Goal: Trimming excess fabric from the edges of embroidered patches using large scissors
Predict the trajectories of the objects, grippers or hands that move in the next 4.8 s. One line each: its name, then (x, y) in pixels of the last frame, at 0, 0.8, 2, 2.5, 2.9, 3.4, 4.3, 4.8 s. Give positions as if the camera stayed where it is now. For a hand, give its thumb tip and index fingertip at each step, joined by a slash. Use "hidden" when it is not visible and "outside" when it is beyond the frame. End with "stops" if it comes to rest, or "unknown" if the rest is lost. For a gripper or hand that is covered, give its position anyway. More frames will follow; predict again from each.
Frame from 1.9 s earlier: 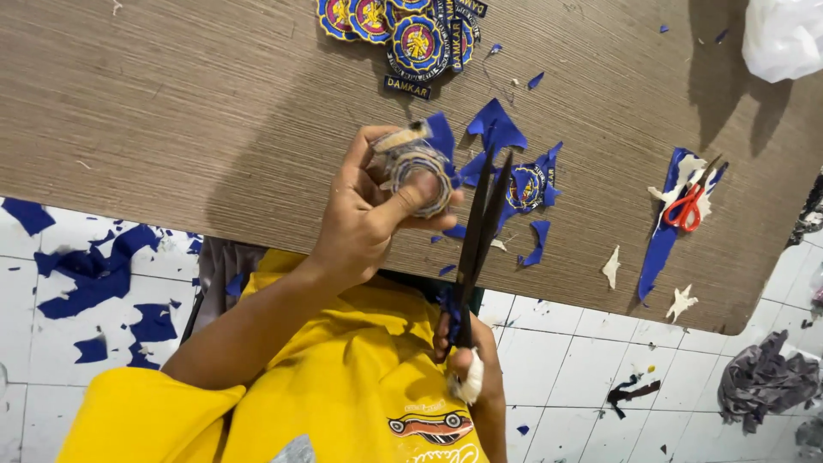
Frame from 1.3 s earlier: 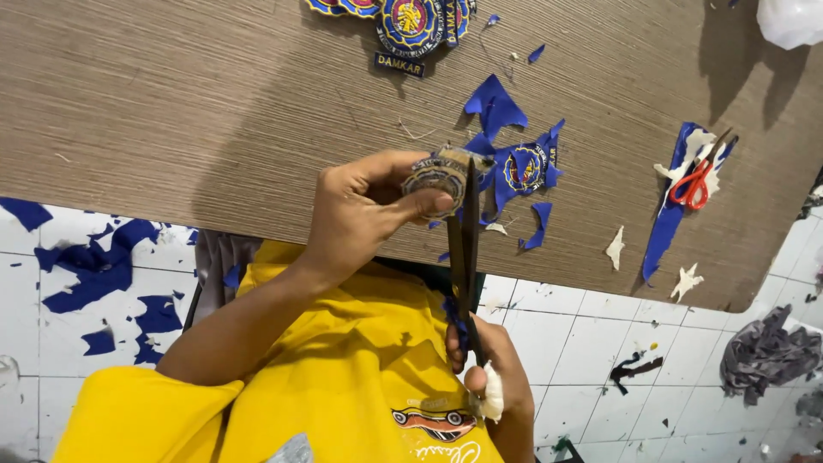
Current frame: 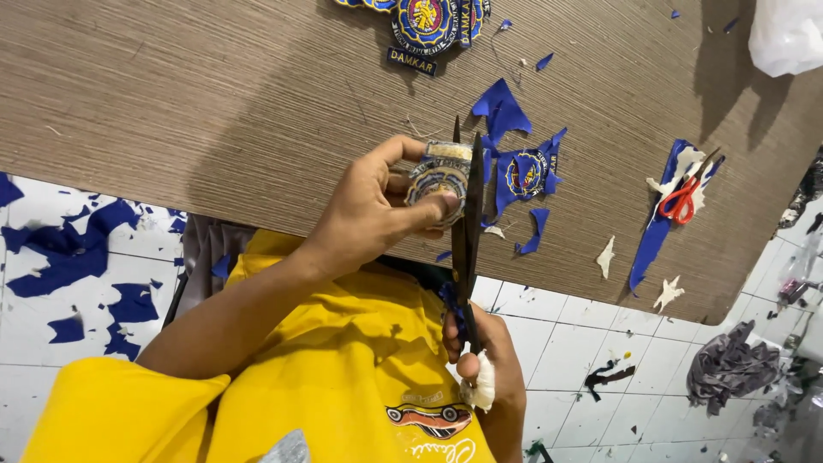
large black scissors: (464, 261) (477, 258) (476, 265) (480, 263) (478, 262) (481, 262) (484, 266) (486, 267)
round embroidered patch with pale backing: (440, 181) (456, 195) (453, 196) (452, 192) (465, 199) (468, 201) (468, 207) (474, 208)
left hand: (453, 207)/(438, 167) (470, 210)/(470, 210) (469, 221)/(444, 226) (473, 199)/(434, 205) (476, 206)/(471, 202) (479, 207)/(477, 201) (477, 212)/(471, 218) (481, 210)/(477, 217)

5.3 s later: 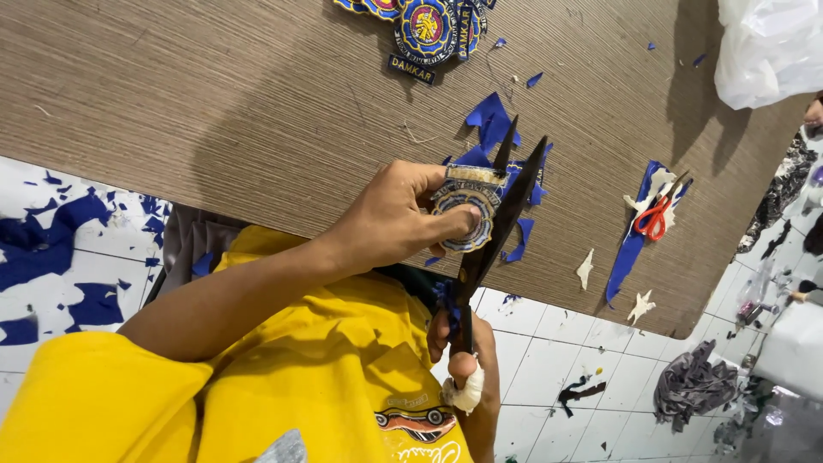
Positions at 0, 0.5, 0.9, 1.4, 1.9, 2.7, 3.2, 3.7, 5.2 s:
large black scissors: (476, 268) (474, 267) (476, 268) (471, 269) (578, 241) (607, 245) (486, 292) (491, 282) (487, 265)
round embroidered patch with pale backing: (465, 210) (463, 215) (504, 247) (509, 244) (496, 243) (467, 240) (471, 231) (472, 241) (481, 245)
left hand: (478, 215)/(471, 217) (485, 193)/(482, 187) (487, 233)/(445, 238) (492, 230)/(477, 240) (466, 228)/(481, 211) (472, 238)/(471, 245) (485, 220)/(481, 212) (487, 224)/(481, 224) (490, 224)/(465, 242)
right hand: (472, 367)/(444, 338) (477, 369)/(443, 341) (476, 374)/(441, 336) (468, 362)/(439, 332) (486, 331)/(475, 303) (471, 285)/(478, 294) (500, 393)/(449, 366) (497, 386)/(450, 360) (475, 374)/(447, 353)

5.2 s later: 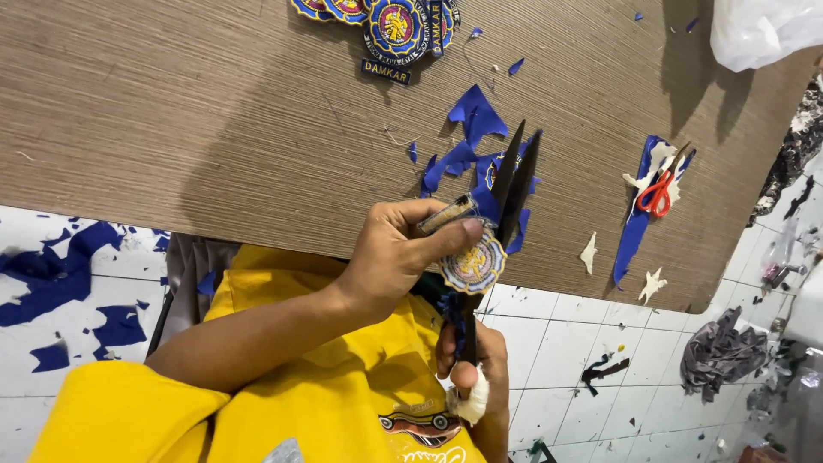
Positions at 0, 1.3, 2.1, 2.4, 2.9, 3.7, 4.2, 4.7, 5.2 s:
large black scissors: (482, 264) (470, 275) (467, 278) (469, 279) (472, 283) (474, 278) (473, 276) stops
round embroidered patch with pale backing: (469, 248) (439, 220) (434, 222) (432, 219) (436, 225) (445, 233) stops
left hand: (477, 226)/(453, 247) (459, 219)/(416, 214) (456, 230)/(433, 214) (452, 229)/(429, 192) (458, 231)/(432, 241) (465, 230)/(444, 243) (463, 229)/(420, 241) (455, 226)/(411, 235) (456, 212)/(444, 186)

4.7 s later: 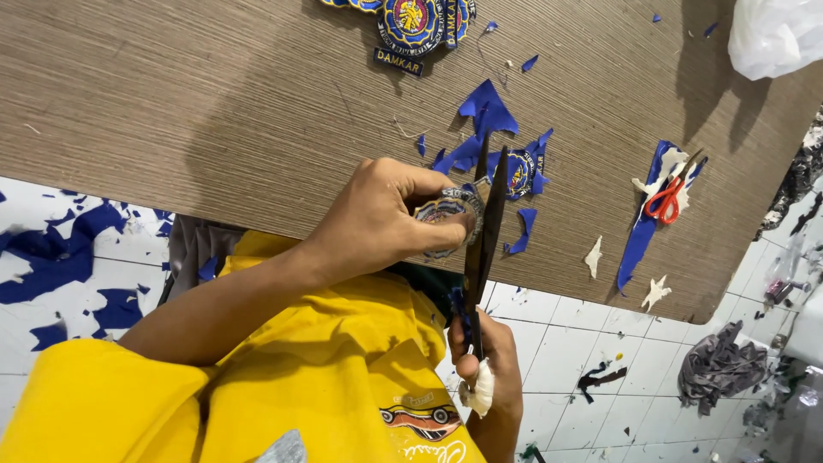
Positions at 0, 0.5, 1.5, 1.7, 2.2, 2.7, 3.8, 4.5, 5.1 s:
large black scissors: (476, 270) (472, 271) (476, 268) (475, 268) (478, 267) (477, 267) (494, 252) (480, 295) (476, 295)
round embroidered patch with pale backing: (450, 219) (454, 222) (451, 257) (449, 256) (451, 259) (449, 259) (430, 221) (433, 209) (435, 206)
left hand: (463, 220)/(418, 227) (465, 206)/(454, 179) (470, 219)/(469, 218) (467, 217)/(468, 214) (471, 221)/(471, 220) (471, 221)/(472, 220) (443, 206)/(457, 180) (465, 226)/(453, 197) (459, 230)/(432, 178)
right hand: (480, 364)/(457, 348) (482, 381)/(443, 347) (473, 376)/(440, 348) (472, 376)/(438, 344) (471, 375)/(446, 325) (474, 376)/(442, 348) (467, 331)/(451, 320) (488, 400)/(467, 372) (494, 398)/(467, 372)

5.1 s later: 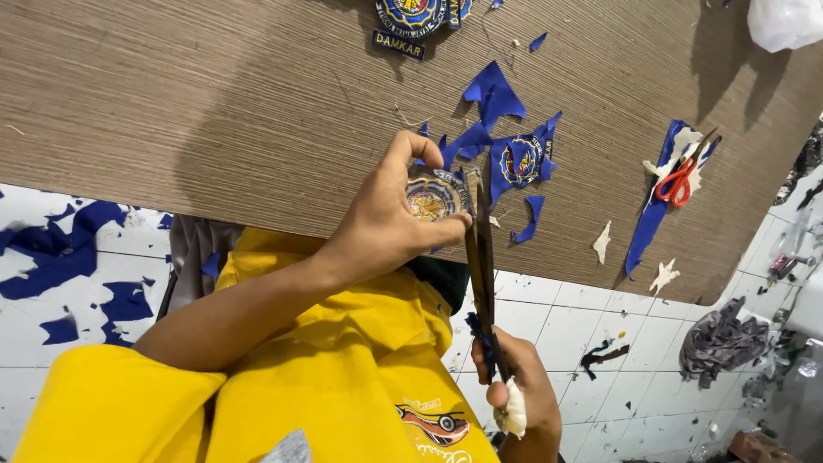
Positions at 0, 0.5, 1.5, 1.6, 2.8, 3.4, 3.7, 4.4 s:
large black scissors: (484, 287) (482, 276) (479, 272) (480, 272) (679, 261) (659, 207) (593, 215) (517, 250)
round embroidered patch with pale backing: (441, 199) (440, 199) (439, 202) (439, 201) (463, 212) (454, 189) (451, 176) (445, 175)
left hand: (466, 223)/(437, 170) (469, 224)/(427, 168) (467, 228)/(423, 173) (465, 229)/(423, 174) (477, 221)/(480, 171) (469, 191)/(471, 169) (466, 184)/(469, 159) (460, 190)/(468, 139)
right hand: (504, 393)/(475, 364) (498, 379)/(476, 352) (492, 371)/(475, 348) (488, 371)/(478, 351) (501, 263)/(532, 280) (509, 282)/(528, 280) (507, 326)/(522, 280) (487, 315)/(536, 329)

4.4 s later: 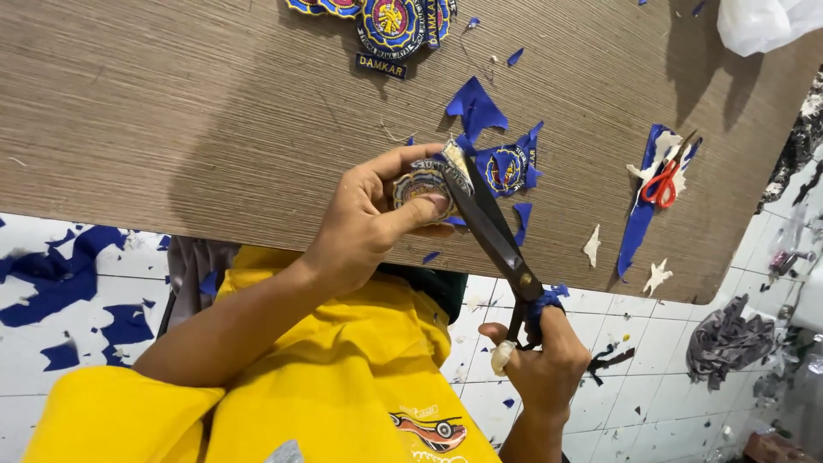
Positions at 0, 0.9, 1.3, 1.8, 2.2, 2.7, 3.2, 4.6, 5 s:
large black scissors: (508, 257) (505, 259) (510, 259) (516, 260) (514, 262) (519, 268) (506, 267) (631, 227) (603, 201)
round embroidered patch with pale backing: (430, 189) (423, 194) (428, 193) (434, 187) (436, 189) (441, 193) (442, 196) (462, 252) (440, 256)
left hand: (445, 202)/(450, 154) (438, 205)/(449, 148) (440, 204)/(445, 148) (442, 193)/(447, 150) (443, 195)/(449, 145) (444, 201)/(448, 150) (442, 206)/(446, 175) (480, 259)/(479, 239) (439, 157)/(446, 132)
right hand: (482, 322)/(530, 335) (483, 326)/(532, 345) (491, 321)/(531, 349) (489, 331)/(536, 345) (495, 326)/(536, 348) (494, 331)/(517, 347) (484, 334)/(530, 348) (470, 272)/(495, 287) (452, 274)/(477, 285)

